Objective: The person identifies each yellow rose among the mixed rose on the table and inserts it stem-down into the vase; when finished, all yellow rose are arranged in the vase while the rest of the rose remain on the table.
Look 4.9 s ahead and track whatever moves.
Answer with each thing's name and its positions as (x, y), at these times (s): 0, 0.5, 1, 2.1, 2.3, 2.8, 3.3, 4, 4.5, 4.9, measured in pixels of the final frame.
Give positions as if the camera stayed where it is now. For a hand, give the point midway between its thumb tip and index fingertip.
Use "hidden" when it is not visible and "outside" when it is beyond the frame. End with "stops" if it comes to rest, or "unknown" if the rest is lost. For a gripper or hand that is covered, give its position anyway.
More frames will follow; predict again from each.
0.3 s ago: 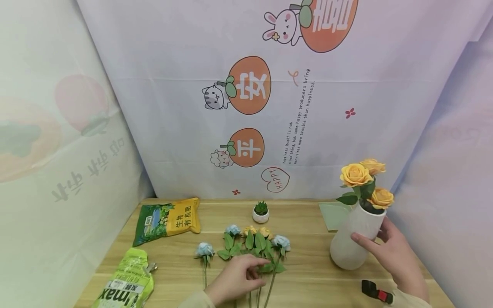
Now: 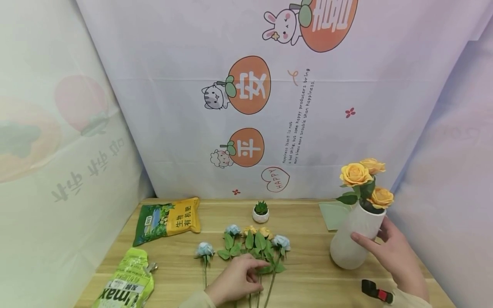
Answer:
yellow rose: (265, 234) (265, 234) (265, 235) (264, 231) (266, 227) (265, 210) (272, 203) (284, 177) (317, 136) (355, 118)
left hand: (272, 277) (272, 280) (271, 285) (269, 279) (270, 275) (272, 259) (273, 251) (288, 228) (326, 198) (360, 189)

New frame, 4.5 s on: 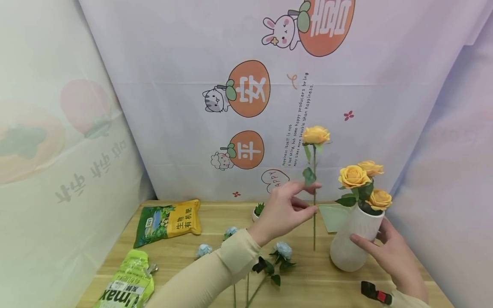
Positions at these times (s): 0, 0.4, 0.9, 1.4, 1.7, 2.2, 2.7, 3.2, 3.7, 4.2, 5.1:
yellow rose: (315, 138) (352, 121) (343, 111) (338, 105) (342, 109) (347, 124) (347, 132) (338, 145) (344, 155) (342, 158) (348, 160)
left hand: (324, 199) (358, 190) (363, 172) (364, 162) (362, 166) (365, 180) (366, 187) (362, 194) (364, 201) (366, 202) (362, 204)

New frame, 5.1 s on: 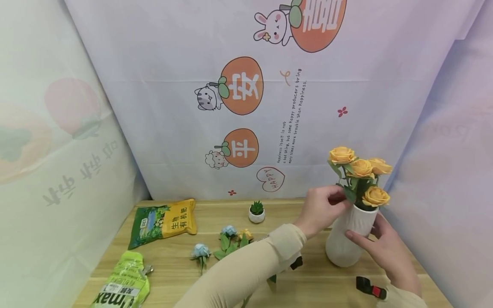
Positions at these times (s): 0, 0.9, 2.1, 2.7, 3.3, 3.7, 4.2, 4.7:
yellow rose: (246, 234) (246, 234) (246, 234) (245, 235) (247, 236) (247, 236) (247, 232) (252, 225)
left hand: (356, 201) (273, 232) (252, 277) (251, 282) (248, 281) (248, 281) (249, 278) (256, 270)

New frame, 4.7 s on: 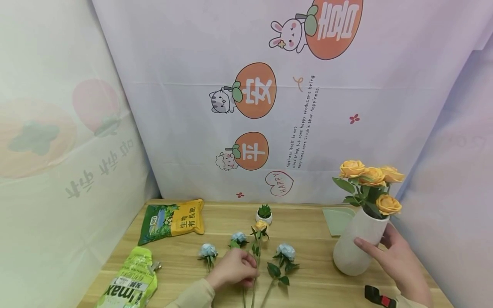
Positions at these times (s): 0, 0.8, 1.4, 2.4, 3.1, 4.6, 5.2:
yellow rose: (260, 228) (282, 202) (307, 173) (340, 114) (361, 136) (378, 193) (381, 202)
left hand: (262, 273) (286, 247) (315, 222) (360, 167) (374, 182) (379, 207) (369, 206)

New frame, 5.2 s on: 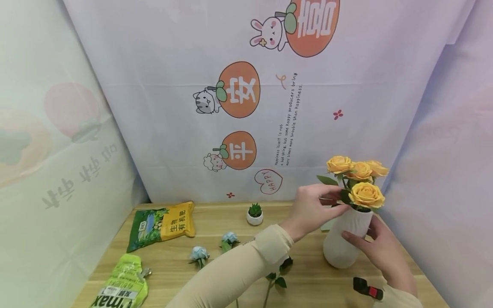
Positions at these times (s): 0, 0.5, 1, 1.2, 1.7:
left hand: (353, 199) (328, 211) (301, 220) (291, 222) (263, 225)

